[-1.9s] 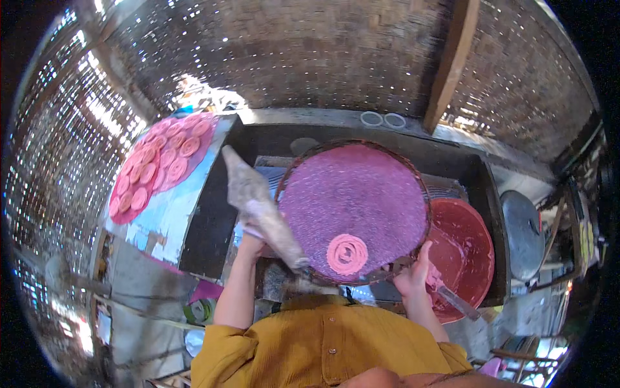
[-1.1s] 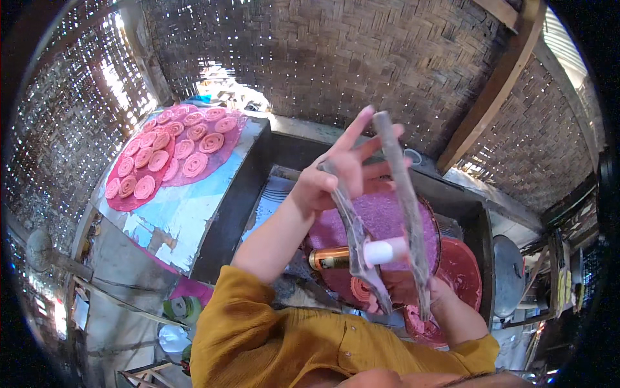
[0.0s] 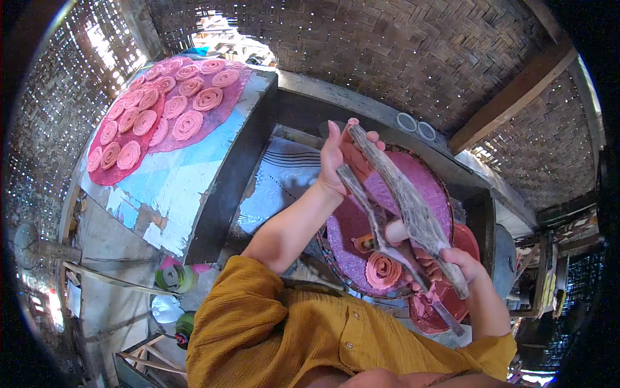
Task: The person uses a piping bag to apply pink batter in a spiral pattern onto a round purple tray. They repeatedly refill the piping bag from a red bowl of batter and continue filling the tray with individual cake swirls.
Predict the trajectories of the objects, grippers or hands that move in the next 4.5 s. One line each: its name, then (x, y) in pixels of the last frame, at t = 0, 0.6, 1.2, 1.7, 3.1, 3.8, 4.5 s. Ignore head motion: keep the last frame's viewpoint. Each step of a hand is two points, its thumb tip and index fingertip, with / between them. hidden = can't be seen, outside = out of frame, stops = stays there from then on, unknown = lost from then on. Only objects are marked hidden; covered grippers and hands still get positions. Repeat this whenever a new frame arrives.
wooden press handle with white plunger: (412, 209) (409, 212) (424, 222) (405, 200) (423, 192) (384, 163) (377, 156)
wooden press handle with brass barrel: (380, 228) (376, 227) (390, 231) (372, 206) (384, 192) (360, 182) (357, 171)
left hand: (327, 123)/(352, 124) (301, 111)/(338, 110) (309, 117)/(345, 119) (323, 103)/(368, 110) (343, 238)/(342, 203) (296, 91)/(331, 78) (258, 75)/(309, 49)
right hand: (446, 253)/(414, 256) (446, 282)/(421, 265) (462, 300)/(440, 276) (432, 281)/(412, 245) (445, 263)/(413, 233) (411, 187)/(391, 206) (418, 204)/(410, 218)

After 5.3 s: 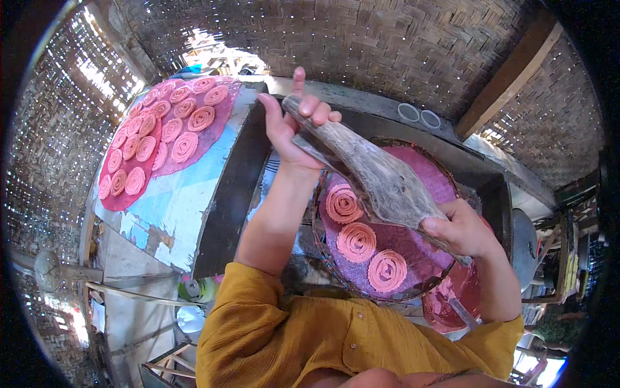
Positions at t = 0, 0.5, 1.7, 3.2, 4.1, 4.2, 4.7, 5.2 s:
wooden press handle with white plunger: (380, 177) (395, 175) (422, 165) (426, 188) (442, 192) (437, 186) (429, 214) (427, 202)
wooden press handle with brass barrel: (354, 189) (360, 168) (396, 166) (401, 188) (404, 206) (404, 208) (406, 220) (400, 212)
left hand: (254, 99)/(306, 71) (352, 127)/(370, 141) (333, 201)/(335, 188) (337, 94)/(382, 85) (338, 73)/(398, 70) (327, 64)/(390, 59) (336, 89)/(396, 99) (322, 48)/(393, 59)
right hand: (423, 223)/(425, 234) (429, 230)/(423, 224) (440, 217)/(427, 219) (453, 228)/(451, 246) (466, 241)/(467, 247) (460, 236)/(461, 243) (449, 257)/(449, 262) (446, 246)/(441, 250)

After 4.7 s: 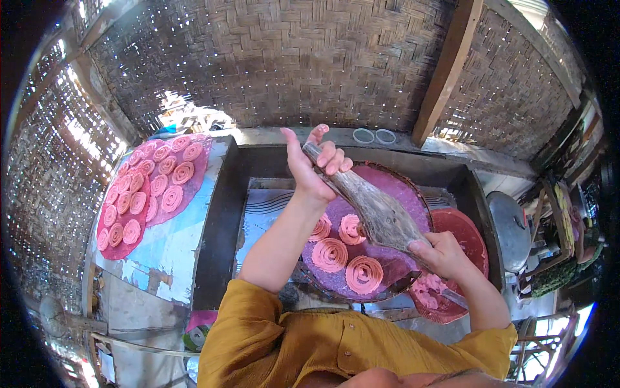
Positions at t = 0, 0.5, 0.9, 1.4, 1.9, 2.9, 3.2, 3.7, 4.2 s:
wooden press handle with white plunger: (378, 211) (369, 200) (385, 217) (398, 211) (393, 203) (428, 180) (426, 166) (458, 307) (443, 261)
wooden press handle with brass barrel: (358, 221) (347, 213) (365, 229) (378, 216) (366, 179) (409, 179) (407, 174) (387, 303) (339, 248)
left hand: (281, 131)/(325, 128) (263, 102)/(313, 97) (295, 122)/(340, 125) (324, 125)/(368, 128) (370, 200)/(379, 204) (368, 215)/(378, 189) (405, 192)/(396, 181) (365, 306)/(369, 296) (366, 263)/(383, 240)
right hand: (411, 245)/(418, 252) (401, 234)/(404, 242) (412, 252)/(416, 262) (419, 250)/(423, 259) (414, 240)/(418, 248) (437, 233)/(430, 233) (431, 205)/(442, 182) (412, 326)/(456, 273) (483, 284)/(496, 275)

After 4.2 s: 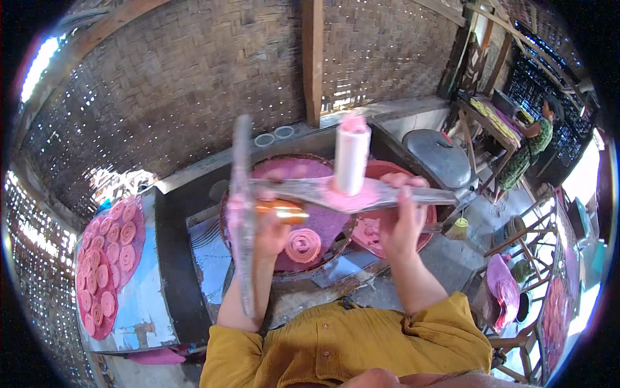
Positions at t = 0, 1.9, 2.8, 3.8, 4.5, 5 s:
wooden press handle with white plunger: (351, 192) (204, 282) (298, 208) (258, 262) (261, 280) (238, 260)
wooden press handle with brass barrel: (242, 213) (168, 329) (303, 270) (253, 257) (233, 258) (252, 259)
batter spatula: hidden (381, 234) (359, 217) (343, 206) (330, 191) (323, 203)
left hand: (269, 217)/(276, 194) (152, 323)/(150, 292) (315, 261)/(296, 231) (266, 248)/(248, 226) (251, 249)/(234, 231) (263, 252)/(245, 230)
right hand: (401, 192)/(413, 179) (383, 238)/(385, 234) (390, 214)/(374, 220) (368, 175)/(366, 168) (352, 180)/(356, 161) (342, 199)/(344, 177)

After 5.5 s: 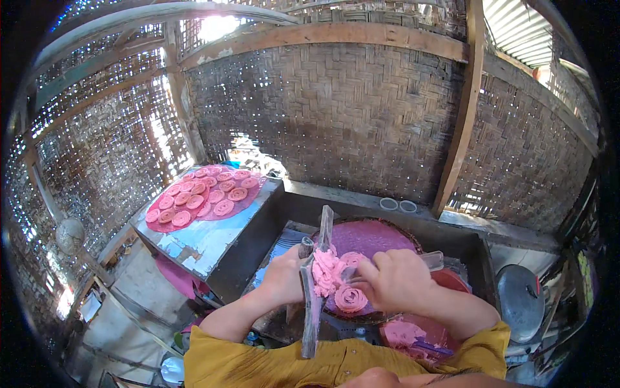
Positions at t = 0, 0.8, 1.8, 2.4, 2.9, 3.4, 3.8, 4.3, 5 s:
wooden press handle with white plunger: (301, 272) (312, 283) (315, 295) (312, 284) (286, 293) (314, 281) (378, 264) (370, 246) (373, 241)
wooden press handle with brass barrel: (316, 279) (299, 255) (294, 245) (306, 259) (275, 266) (257, 233) (286, 259) (325, 266) (318, 257)
batter spatula: (349, 275) (338, 263) (324, 276) (360, 247) (439, 289) hidden hidden hidden hidden
left hand: (324, 281)/(324, 258) (306, 253)/(305, 236) (297, 238)/(299, 231) (312, 257)/(312, 236) (290, 267)/(287, 248) (280, 262)/(286, 242) (299, 267)/(305, 233) (315, 284)/(321, 262) (321, 271)/(318, 248)
right hand: (362, 283)/(371, 273) (359, 280)/(363, 275) (352, 290)/(359, 282) (373, 273)/(379, 266) (453, 307)/(457, 298) (389, 308)/(378, 300) (407, 269)/(354, 285) (368, 273)/(374, 226) (355, 296)/(383, 233)

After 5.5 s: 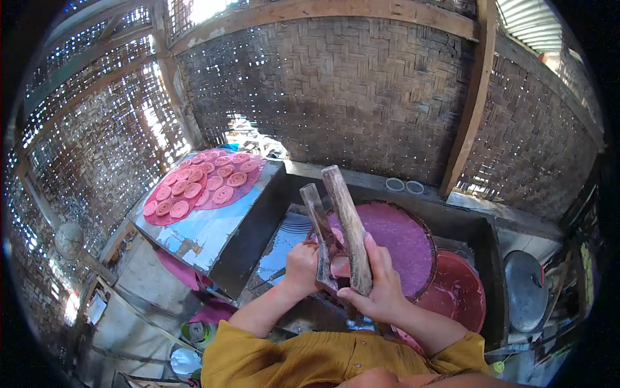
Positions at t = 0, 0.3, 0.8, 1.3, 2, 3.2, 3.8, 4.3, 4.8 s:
round purple tray: (386, 250) (386, 250) (368, 256) (362, 260) stops
wooden press handle with white plunger: (353, 238) (304, 266) (207, 291) (330, 249) (406, 238) (375, 252) (376, 259) (402, 255) (393, 251)
wooden press handle with brass barrel: (324, 242) (292, 283) (226, 288) (309, 265) (382, 265) (354, 260) (351, 263) (383, 256) (372, 250)
left hand: (336, 268)/(334, 251) (301, 272)/(292, 251) (235, 267)/(236, 258) (323, 270)/(317, 250) (353, 183)/(375, 179) (305, 186)/(326, 198) (297, 193)/(315, 207) (362, 199)/(384, 215) (366, 254)/(369, 256)
right hand: (339, 299)/(368, 237) (379, 302)/(388, 257) (398, 319)/(410, 304) (369, 306)/(349, 288) (439, 274)/(407, 290) (416, 306)/(408, 294) (418, 319)/(415, 302) (419, 306)/(424, 288) (403, 294)/(409, 276)

